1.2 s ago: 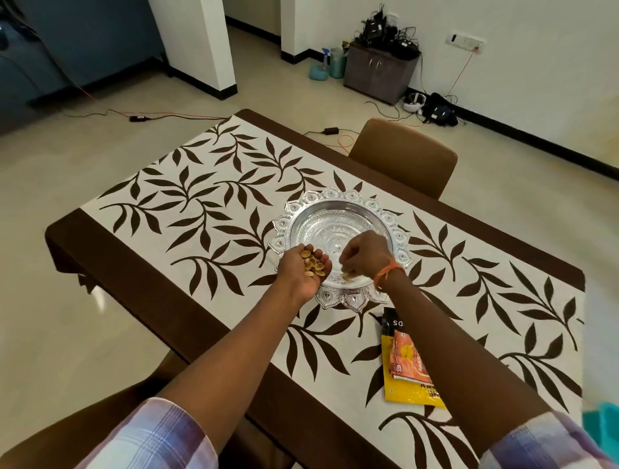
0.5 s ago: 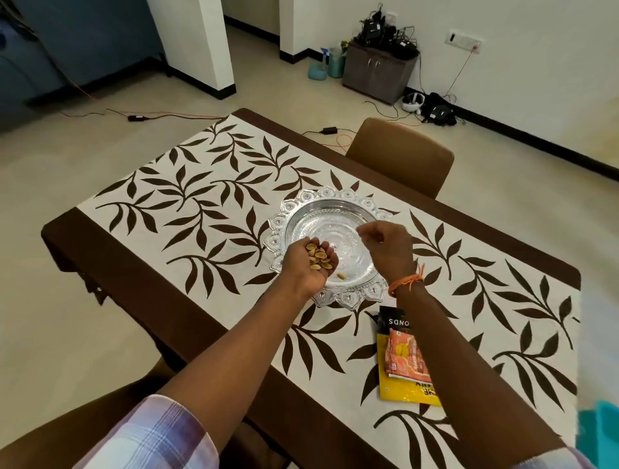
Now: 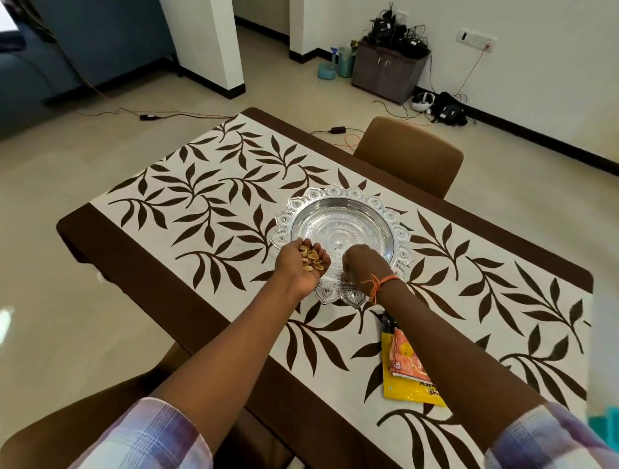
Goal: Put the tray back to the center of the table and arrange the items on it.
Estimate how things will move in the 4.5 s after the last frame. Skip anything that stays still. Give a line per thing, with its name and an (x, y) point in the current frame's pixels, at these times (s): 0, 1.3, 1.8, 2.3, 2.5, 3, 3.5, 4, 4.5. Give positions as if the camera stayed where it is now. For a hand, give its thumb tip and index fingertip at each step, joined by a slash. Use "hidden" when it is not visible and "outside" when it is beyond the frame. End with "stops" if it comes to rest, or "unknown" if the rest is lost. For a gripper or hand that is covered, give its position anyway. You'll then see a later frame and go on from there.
handful of nut shells: (310, 258) hidden hidden outside outside hidden hidden hidden hidden
orange snack packet: (409, 357) (409, 357) (409, 357) (409, 357) (409, 357) (409, 357) (409, 357) (409, 357) (428, 356)
left hand: (303, 242)/(311, 244) outside outside outside outside outside outside (403, 390)/(403, 373) (411, 352)/(410, 357)

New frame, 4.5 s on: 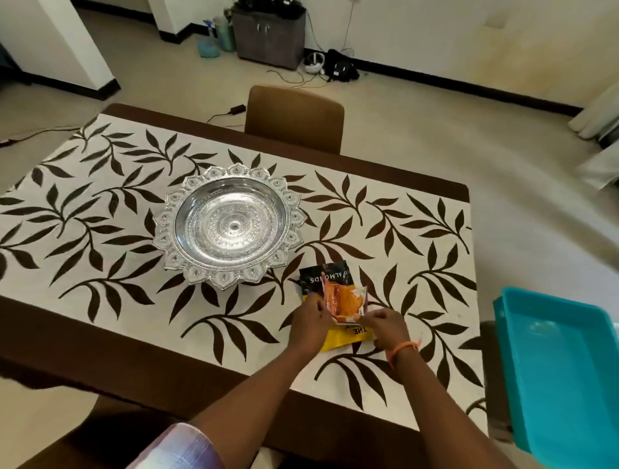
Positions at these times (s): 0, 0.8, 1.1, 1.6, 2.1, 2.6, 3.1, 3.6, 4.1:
orange snack packet: (344, 302) (252, 203) (265, 201) (264, 208) (265, 208) (234, 188) stops
yellow and black almond packet: (335, 308) (335, 308) (335, 308) (331, 307) (323, 274) (331, 221) (209, 201) (217, 203) (194, 200)
left hand: (325, 305)/(325, 309) (246, 215)/(241, 212) (258, 209)/(250, 207) (187, 211)/(193, 192) (243, 238)/(251, 218) (304, 200)/(306, 185) (182, 203)/(184, 206) (196, 210)/(182, 204) (223, 235)/(204, 207)
right hand: (358, 319)/(364, 322) (252, 197)/(253, 197) (273, 198)/(286, 190) (328, 305)/(355, 295) (333, 247)/(333, 257) (306, 184)/(308, 187) (225, 201)/(222, 202) (233, 201)/(239, 186) (228, 212)/(229, 173)

